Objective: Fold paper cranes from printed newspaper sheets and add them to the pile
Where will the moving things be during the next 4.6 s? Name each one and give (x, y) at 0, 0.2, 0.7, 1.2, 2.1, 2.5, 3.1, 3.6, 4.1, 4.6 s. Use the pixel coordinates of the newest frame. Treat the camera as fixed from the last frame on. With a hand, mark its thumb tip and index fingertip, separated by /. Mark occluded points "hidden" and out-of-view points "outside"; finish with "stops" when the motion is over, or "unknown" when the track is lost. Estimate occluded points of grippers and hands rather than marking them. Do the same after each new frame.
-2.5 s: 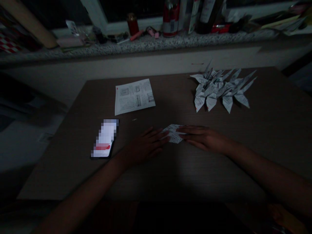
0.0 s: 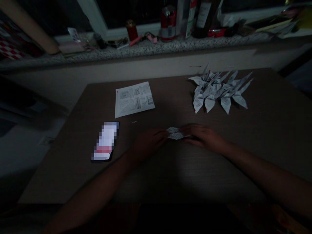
left hand: (166, 138)/(169, 135) (166, 136)/(168, 134) (170, 143)/(174, 137) (171, 146)/(175, 136) (177, 140)/(177, 139) (177, 139)/(178, 139) (177, 134)/(175, 133) (172, 139)/(176, 136) (171, 139)/(176, 135) (170, 141)/(177, 137)
right hand: (186, 140)/(180, 136) (187, 136)/(184, 135) (187, 127)/(186, 127) (186, 142)/(181, 137) (184, 140)/(181, 138) (184, 139)/(182, 138) (184, 138)/(179, 135) (185, 138)/(177, 135) stops

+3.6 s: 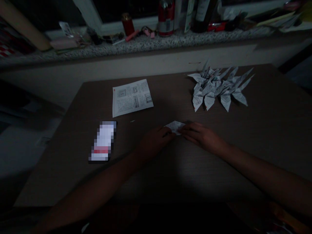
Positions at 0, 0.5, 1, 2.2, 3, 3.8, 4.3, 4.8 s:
left hand: (171, 138)/(175, 134) (170, 138)/(175, 134) (169, 140)/(176, 136) (168, 141)/(176, 136) (169, 142)/(177, 136) (164, 146)/(170, 135) (163, 143)/(168, 135) (162, 144)/(169, 136)
right hand: (184, 137)/(176, 134) (184, 137)/(177, 134) (186, 138)/(177, 134) (187, 140)/(177, 135) (195, 140)/(185, 133) (187, 149)/(177, 132) (185, 148)/(176, 132) (184, 141)/(175, 131)

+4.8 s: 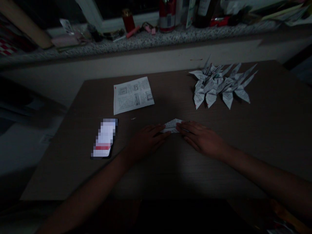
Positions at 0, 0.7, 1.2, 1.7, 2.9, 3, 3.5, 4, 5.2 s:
folded newspaper piece: (173, 125) (173, 126) (173, 126) (173, 126) (173, 126) (173, 126) (173, 126) (168, 132) (171, 130)
left hand: (163, 141)/(170, 133) (163, 141)/(170, 133) (164, 142)/(171, 134) (164, 143)/(172, 135) (166, 143)/(172, 134) (166, 143)/(172, 134) (168, 144)/(175, 133) (165, 138)/(165, 126) (165, 139)/(169, 134)
right hand: (185, 138)/(176, 129) (177, 129)/(178, 128) (178, 128)/(178, 128) (177, 127)/(178, 128) (176, 130)/(178, 128) (178, 129)/(178, 128) (179, 131)/(177, 129) (178, 145)/(170, 139) (176, 139)/(171, 135)

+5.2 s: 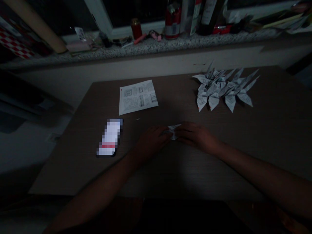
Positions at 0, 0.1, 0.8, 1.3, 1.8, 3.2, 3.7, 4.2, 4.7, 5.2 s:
left hand: (168, 140)/(171, 135) (169, 140)/(172, 135) (171, 138)/(173, 136) (170, 132)/(170, 132) (169, 136)/(172, 132) (165, 140)/(174, 135) (168, 140)/(172, 134) (169, 146)/(174, 134) stops
right hand: (178, 140)/(174, 136) (178, 140)/(174, 137) (178, 138)/(175, 138) (178, 136)/(173, 134) (179, 136)/(174, 134) (180, 135)/(173, 133) (181, 140)/(172, 134) (183, 142)/(174, 133) (190, 152)/(180, 132) (181, 153)/(173, 130)

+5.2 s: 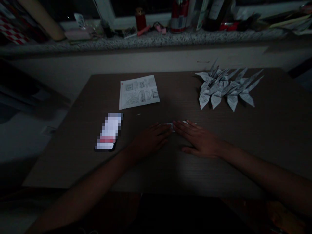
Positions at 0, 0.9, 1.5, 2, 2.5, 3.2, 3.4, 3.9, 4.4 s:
folded newspaper piece: (173, 127) (174, 127) (172, 126) (179, 126) (181, 126) (180, 126) (181, 127) (181, 127) (182, 130)
left hand: (167, 141)/(174, 131) (161, 148)/(168, 133) (170, 150)/(174, 131) (169, 148)/(173, 132) (176, 141)/(180, 130) (176, 133)/(180, 128) (176, 133)/(180, 129) (176, 131)/(180, 128) (176, 128)/(178, 127)
right hand: (180, 150)/(173, 127) (186, 147)/(180, 125) (175, 143)/(170, 122) (189, 136)/(187, 117) (187, 132)/(180, 123) (188, 132)/(181, 128) (188, 132)/(183, 129) (186, 131)/(182, 129) (187, 127)/(184, 126)

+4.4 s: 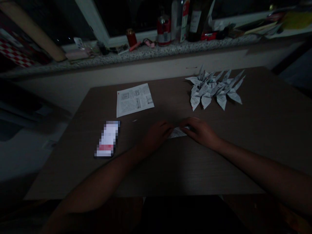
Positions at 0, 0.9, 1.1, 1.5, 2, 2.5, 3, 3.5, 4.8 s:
left hand: (172, 130)/(174, 129) (169, 130)/(170, 128) (169, 129)/(170, 128) (172, 133)/(173, 131) (165, 127)/(166, 127) (175, 134)/(175, 134) (172, 128)/(172, 126) (168, 125)/(171, 123) (177, 129)/(175, 131)
right hand: (182, 128)/(179, 128) (184, 128)/(184, 128) (186, 128)/(185, 128) (183, 132)/(181, 132) (191, 124)/(191, 126) (179, 133)/(179, 132) (184, 133)/(184, 135) (184, 133)/(186, 136) (178, 129)/(183, 130)

